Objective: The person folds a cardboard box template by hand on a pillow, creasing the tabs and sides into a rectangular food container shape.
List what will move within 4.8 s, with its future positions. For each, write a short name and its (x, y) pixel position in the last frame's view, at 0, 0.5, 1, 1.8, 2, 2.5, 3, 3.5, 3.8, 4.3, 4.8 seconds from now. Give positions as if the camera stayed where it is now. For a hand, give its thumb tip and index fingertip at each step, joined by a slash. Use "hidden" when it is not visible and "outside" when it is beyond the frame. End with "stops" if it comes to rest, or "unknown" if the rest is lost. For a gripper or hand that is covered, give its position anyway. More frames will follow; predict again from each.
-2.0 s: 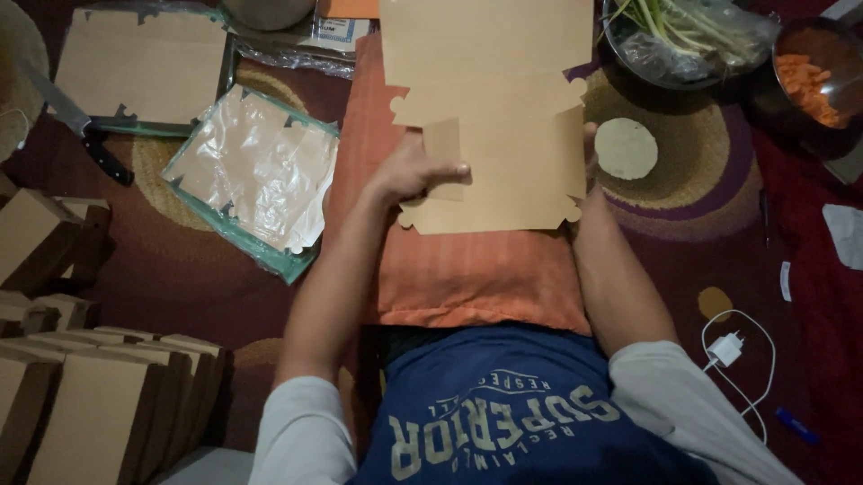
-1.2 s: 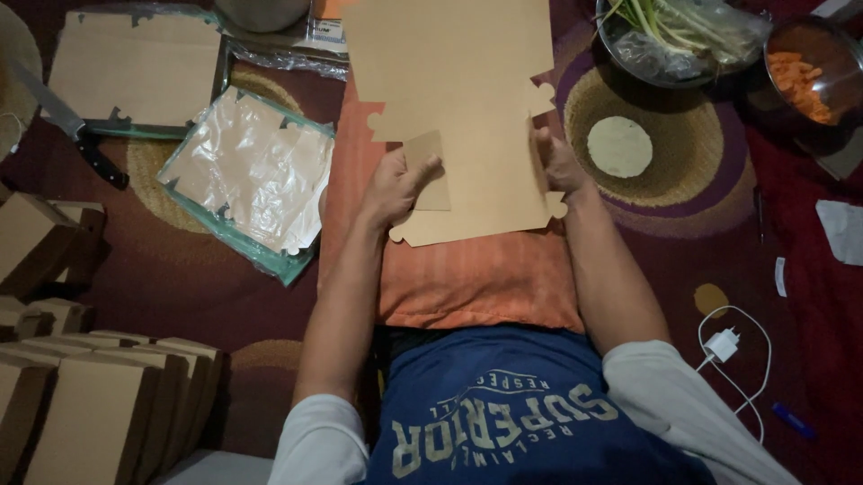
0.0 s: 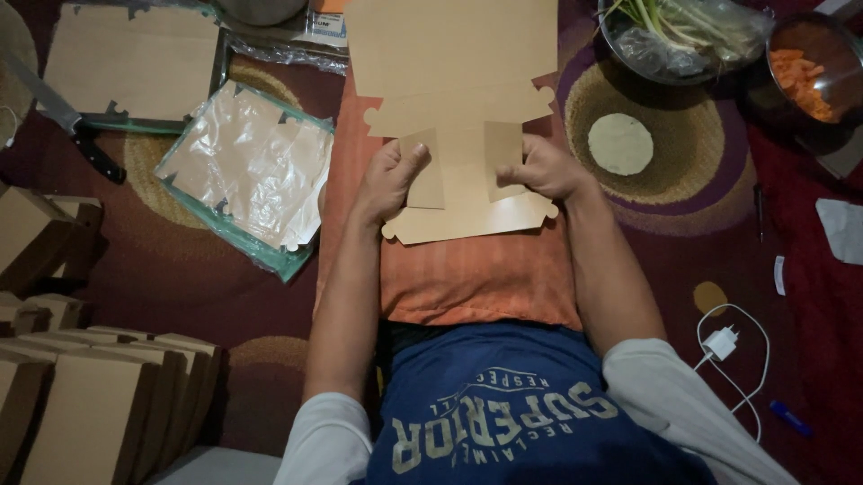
tan cardboard box template: (456, 94) (454, 93) (465, 93) (515, 62) (515, 64) (511, 84) (498, 103) (491, 101) (492, 102) stops
left hand: (423, 146)/(424, 154) (430, 146)/(429, 155) (398, 132)/(408, 128) (411, 150)/(393, 131) (426, 158)/(422, 141) (438, 183)/(443, 180) (440, 197)/(442, 186) stops
right hand: (492, 172)/(488, 168) (504, 139)/(505, 170) (523, 117)/(513, 144) (542, 106)/(536, 108) (545, 105)/(538, 109) (541, 111)/(533, 114) (551, 197)/(573, 160) (547, 186)/(580, 158) (540, 189)/(559, 158) (543, 216)/(538, 191) (539, 215)/(534, 195)

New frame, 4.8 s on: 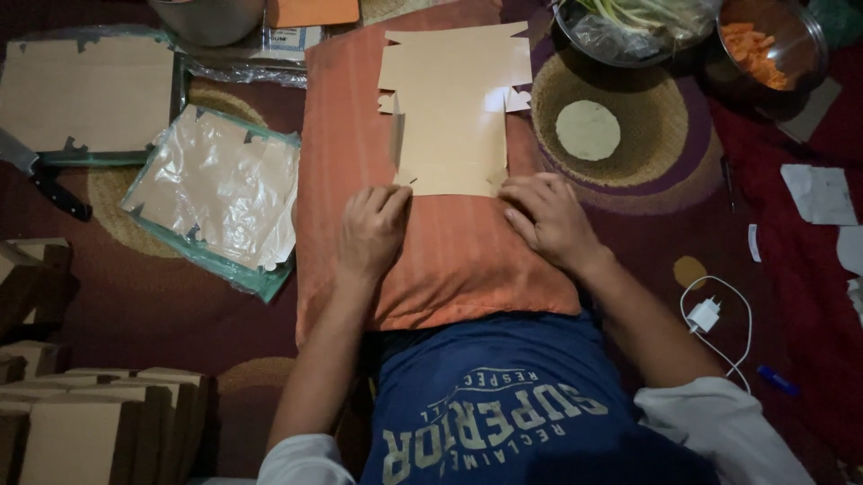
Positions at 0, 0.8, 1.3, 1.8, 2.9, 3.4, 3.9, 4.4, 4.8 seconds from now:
left hand: (405, 198)/(408, 192) (400, 190)/(401, 179) (423, 218)/(417, 202) (428, 203)/(418, 186) (423, 171)/(419, 175) (424, 172)/(400, 166) (436, 193)/(403, 166) (416, 193)/(394, 179) (384, 185)/(395, 197)
right hand: (507, 210)/(500, 190) (499, 211)/(508, 155) (499, 207)/(500, 152) (500, 200)/(512, 174) (502, 169)/(516, 172) (489, 166)/(495, 141) (476, 184)/(483, 131) (543, 149)/(555, 115) (530, 171)/(529, 156)

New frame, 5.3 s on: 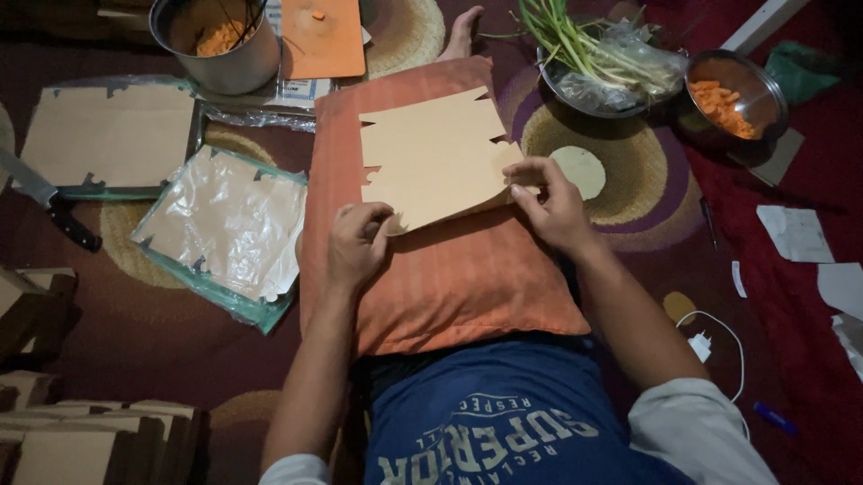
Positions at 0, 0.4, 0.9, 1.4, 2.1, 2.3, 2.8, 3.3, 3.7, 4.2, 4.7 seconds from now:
tan cardboard box template: (437, 158) (432, 158) (430, 158) (425, 155) (411, 143) (442, 144) (453, 156) (466, 176) stops
left hand: (391, 218)/(391, 216) (404, 248)/(386, 227) (390, 229)/(394, 226) (473, 226)/(462, 185) (409, 204)/(401, 195) (388, 208)/(394, 205) (406, 211)/(416, 217) (394, 201)/(370, 198) (407, 204)/(391, 196) (403, 214)/(395, 202) (383, 215)/(379, 208)
right hand: (511, 187)/(511, 165) (500, 212)/(502, 190) (496, 214)/(494, 205) (482, 221)/(479, 193) (429, 200)/(428, 196) (435, 203)/(436, 198) (413, 205)/(413, 208) (401, 204)/(392, 204) (407, 203)/(403, 207) (411, 197)/(404, 200) (420, 196)/(412, 196)

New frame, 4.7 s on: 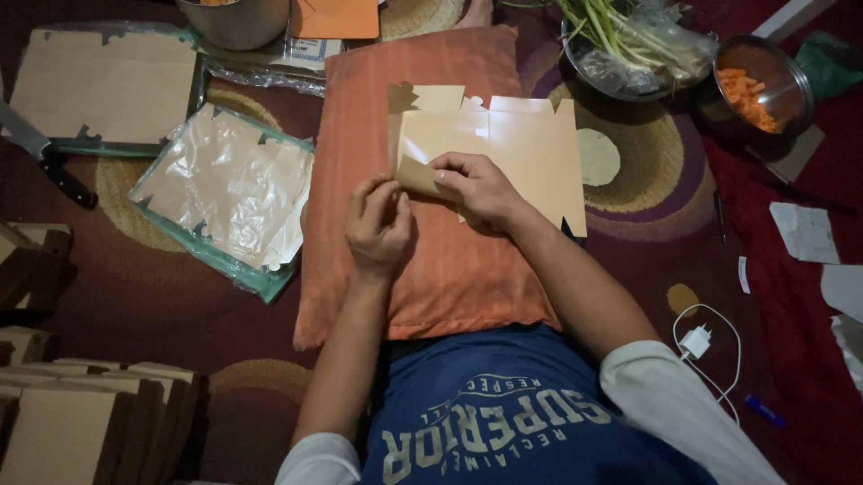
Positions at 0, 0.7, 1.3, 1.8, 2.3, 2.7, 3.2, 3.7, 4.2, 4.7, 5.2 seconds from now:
left hand: (398, 191)/(394, 184) (415, 190)/(413, 185) (410, 188)/(404, 185) (403, 187)/(400, 184) (405, 186)/(390, 170) (409, 187)/(392, 169) (413, 190)/(397, 182) (414, 192)/(401, 197) (401, 195)/(397, 177) (407, 193)/(403, 184) (401, 193)/(396, 185)
right hand: (436, 174)/(428, 173) (426, 195)/(410, 189) (414, 191)/(407, 193) (422, 189)/(417, 192) (422, 187)/(418, 190) (423, 194)/(421, 198) (422, 194)/(418, 197) (421, 203)/(421, 203) stops

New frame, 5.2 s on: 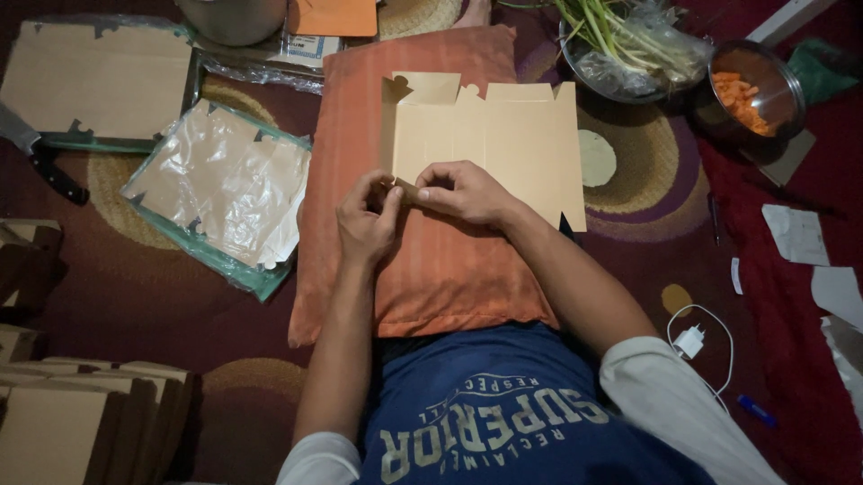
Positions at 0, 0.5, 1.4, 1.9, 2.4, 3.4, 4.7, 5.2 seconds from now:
tan cardboard box template: (483, 145) (483, 143) (488, 150) (489, 154) (490, 151) (497, 146) (472, 190) (494, 209)
left hand: (398, 189)/(393, 180) (375, 189)/(368, 190) (443, 209)/(437, 182) (454, 218)/(447, 217) (468, 219)/(467, 202) (490, 218)/(470, 209) (452, 220)/(446, 215) (453, 237)/(441, 220)
right hand: (414, 194)/(416, 194) (420, 189)/(421, 187) (465, 195)/(472, 198) (484, 213)/(494, 197) (487, 200)/(496, 201) (487, 213)/(497, 212) (493, 142)/(491, 116) (538, 176)/(545, 158)

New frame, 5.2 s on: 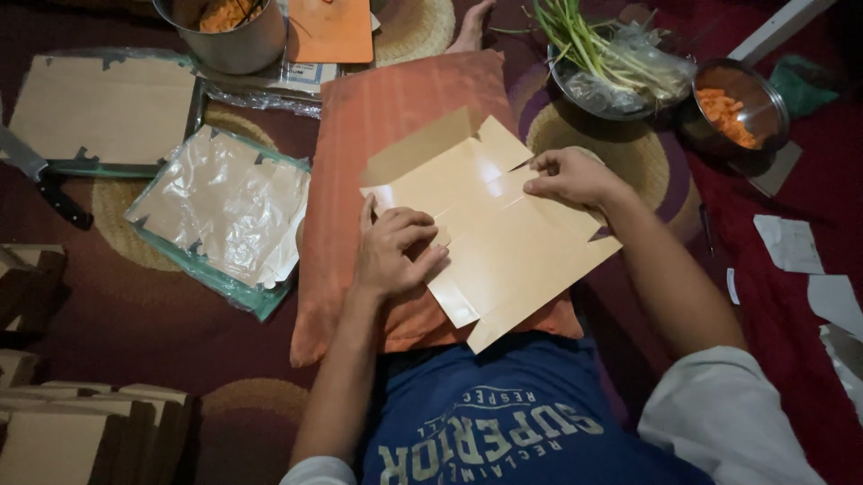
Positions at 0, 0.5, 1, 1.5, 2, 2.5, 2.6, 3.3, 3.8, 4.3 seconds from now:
left hand: (446, 251)/(434, 235) (441, 240)/(436, 235) (439, 238)/(435, 233) (438, 237)/(434, 236) (387, 215)/(373, 198) (396, 216)/(391, 186) (409, 226)/(406, 191) (432, 245)/(421, 204) (397, 243)/(406, 210) (386, 277)/(416, 237)
right hand: (527, 191)/(534, 174) (530, 207)/(529, 186) (525, 211)/(513, 196) (517, 221)/(508, 201) (546, 221)/(539, 204) (538, 194)/(535, 168) (524, 201)/(517, 178) (530, 202)/(510, 188) (546, 249)/(529, 200) (528, 256)/(517, 217)

